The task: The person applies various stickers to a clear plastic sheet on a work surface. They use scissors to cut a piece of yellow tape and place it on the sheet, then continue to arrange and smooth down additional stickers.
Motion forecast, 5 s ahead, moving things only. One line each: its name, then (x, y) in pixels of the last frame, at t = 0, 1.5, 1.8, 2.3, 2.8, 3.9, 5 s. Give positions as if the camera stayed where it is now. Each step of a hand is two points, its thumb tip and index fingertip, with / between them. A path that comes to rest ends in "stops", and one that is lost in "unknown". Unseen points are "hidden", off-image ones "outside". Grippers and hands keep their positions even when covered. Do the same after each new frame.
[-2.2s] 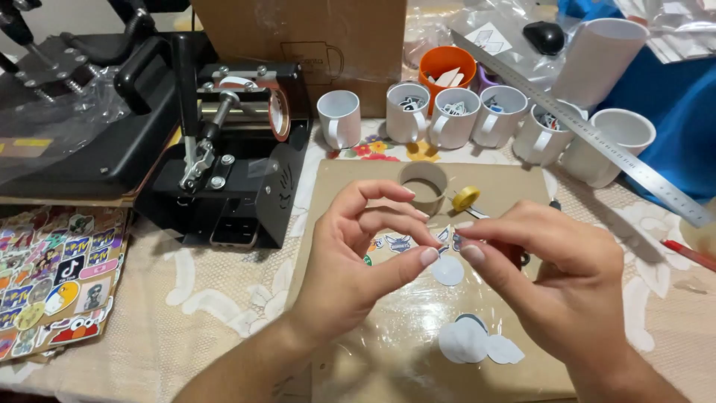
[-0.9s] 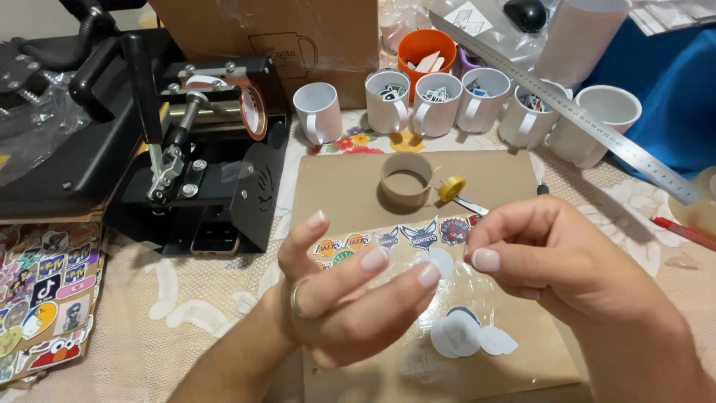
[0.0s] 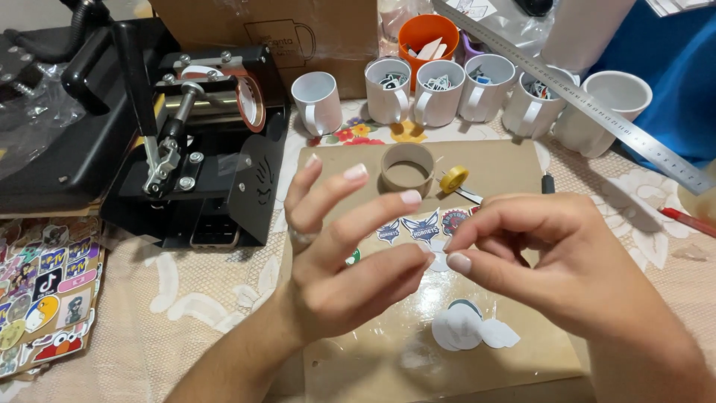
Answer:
round teal and orange sticker: (440, 262) (440, 262) (440, 262) (438, 257) (437, 258) (416, 306) (397, 281)
left hand: (427, 273)/(419, 253) (374, 261)/(367, 246) (357, 260)/(348, 258) (343, 256)/(342, 260) (360, 270)/(360, 262) (404, 294)/(409, 297) (362, 264)/(368, 261)
right hand: (453, 258)/(454, 259) (468, 276)/(463, 254) (447, 279)/(445, 259) (438, 279)/(438, 259) (433, 279)/(442, 260) (432, 306)/(432, 318) (411, 279)/(409, 275)

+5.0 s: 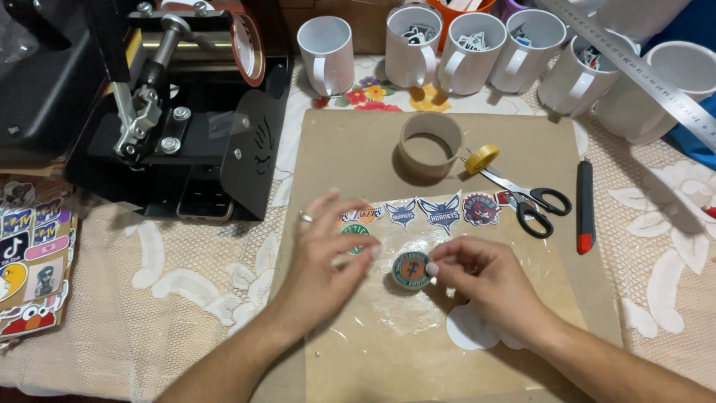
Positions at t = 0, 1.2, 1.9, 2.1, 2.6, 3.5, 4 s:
round teal and orange sticker: (412, 270) (384, 234) stops
left hand: (377, 251)/(382, 248) (365, 259)/(374, 246) (357, 281)/(364, 197) (357, 282)/(369, 201) (367, 275)/(375, 206) (379, 296)/(384, 294) (380, 294)/(378, 287)
right hand: (428, 269)/(425, 264) (400, 233)/(399, 221) (411, 242)/(402, 234) (408, 254)/(396, 245) (407, 257)/(402, 257) (398, 273)/(394, 280) (395, 273)/(395, 274)

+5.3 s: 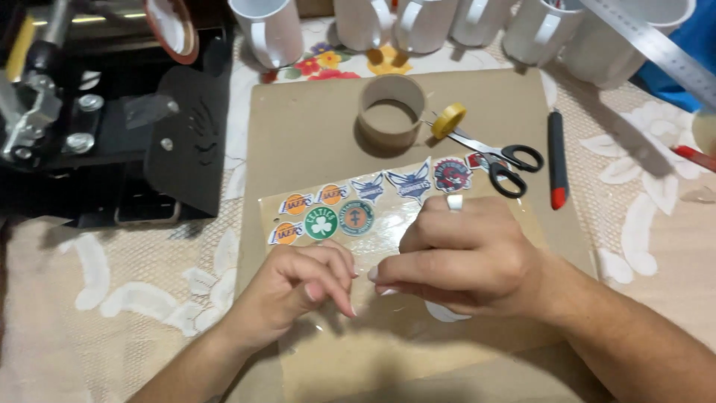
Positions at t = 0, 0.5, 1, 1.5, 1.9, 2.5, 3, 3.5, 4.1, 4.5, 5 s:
round basketball sticker: hidden (469, 296) (469, 296) (467, 300) (441, 322) (407, 314) (405, 297) (393, 207) stops
left hand: (325, 288)/(352, 312) (391, 309)/(387, 294) (388, 289)/(387, 285) (387, 290)/(387, 281) (412, 326)/(414, 298) (397, 316)/(399, 316) (397, 300)/(399, 293) (376, 258)/(371, 220) (398, 275)/(382, 218) (401, 282)/(382, 217) (403, 260)/(392, 194)
right hand: (385, 287)/(379, 273) (512, 335)/(514, 309) (487, 318)/(473, 294) (473, 334)/(478, 303) (469, 333)/(441, 326) (422, 323)/(404, 322) (417, 302)/(415, 304) (409, 201)/(408, 213) (404, 206)/(408, 214) (405, 229)/(399, 218) (407, 235)/(402, 194)

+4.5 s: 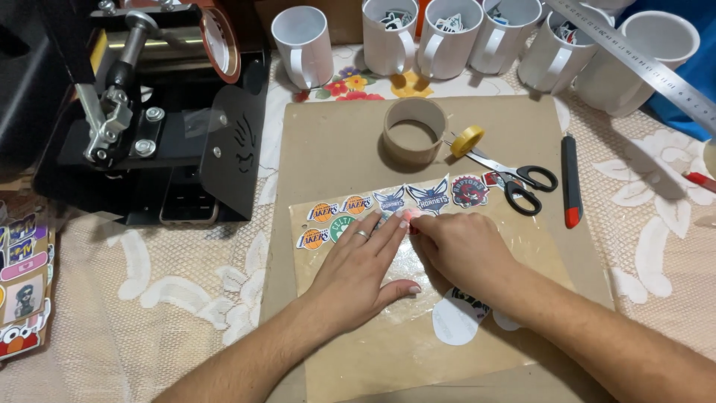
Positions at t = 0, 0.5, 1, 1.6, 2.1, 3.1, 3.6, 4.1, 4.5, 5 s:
black-handled scissors: (511, 176) (511, 176) (511, 176) (506, 171) (519, 173) (481, 140) (490, 148) (492, 151) (494, 150) (516, 150)
yellow tape roll: (467, 141) (467, 141) (467, 141) (467, 141) (467, 141) (465, 150) (471, 170) (467, 169) (477, 168) (484, 182)
brown cardboard tape core: (414, 131) (414, 131) (414, 131) (414, 131) (414, 131) (417, 128) (412, 124) (406, 114) (376, 102) (376, 117)
left hand: (421, 287)/(404, 226) (424, 266)/(415, 205) (430, 270)/(422, 207) (415, 230)/(411, 208) (441, 186)/(435, 173) (414, 157)/(416, 148) (409, 155)/(411, 151) (399, 146)/(398, 145) (377, 138)/(377, 134) (467, 133)/(464, 121)
right hand: (425, 238)/(419, 229) (428, 244)/(424, 206) (425, 252)/(424, 209) (504, 184)/(509, 166) (522, 184)/(534, 181) (467, 151)/(467, 137) (464, 143)/(465, 165) (477, 148)/(449, 150) (483, 147)/(454, 147) (505, 153)/(470, 143)

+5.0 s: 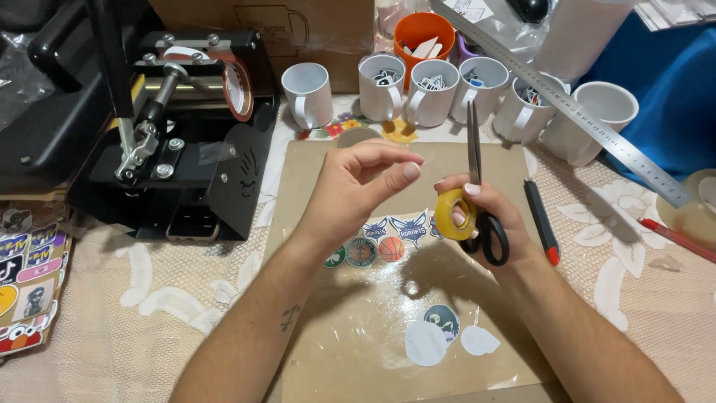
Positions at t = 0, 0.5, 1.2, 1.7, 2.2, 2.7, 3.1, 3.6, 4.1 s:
black-handled scissors: (477, 188) (477, 194) (461, 191) (466, 233) (467, 301) (460, 305) (460, 303) (458, 296) (457, 292)
yellow tape roll: (454, 215) (449, 223) (403, 215) (375, 289) (374, 282) (383, 287) (382, 293) (384, 290) (382, 280)
left hand: (422, 171)/(423, 161) (424, 179)/(424, 169) (408, 164)/(411, 168) (380, 253)/(381, 259) (372, 253)/(378, 254) (384, 260)/(387, 261) (385, 260)/(389, 262) (376, 261)/(390, 224) (382, 263)/(385, 219)
right hand: (468, 190)/(439, 180) (464, 199)/(434, 188) (442, 187)/(438, 170) (479, 283)/(445, 232) (467, 349)/(460, 319) (455, 347)/(452, 324) (458, 347)/(459, 325) (459, 338)/(458, 316) (456, 328)/(455, 311)

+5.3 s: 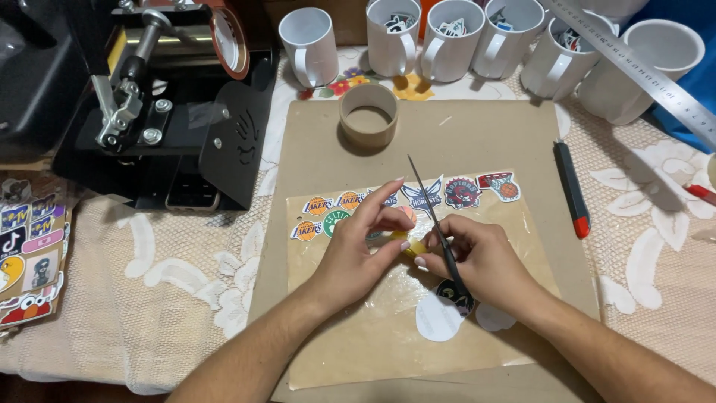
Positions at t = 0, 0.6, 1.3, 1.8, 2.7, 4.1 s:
black-handled scissors: (439, 229) (426, 258) (407, 250) (395, 245) (395, 256) (426, 241)
yellow tape roll: (409, 245) (407, 245) (407, 248) (413, 260) hidden (402, 246)
left hand: (403, 245)/(400, 180) (406, 245)/(392, 174) (417, 256)/(403, 182) (400, 260)/(399, 185) (409, 262)/(406, 190) (399, 227)/(378, 177)
right hand: (422, 261)/(434, 250) (434, 233)/(437, 243) (424, 235)/(425, 241) (440, 239)/(423, 242) (436, 258)/(423, 252) (395, 273)/(420, 264)

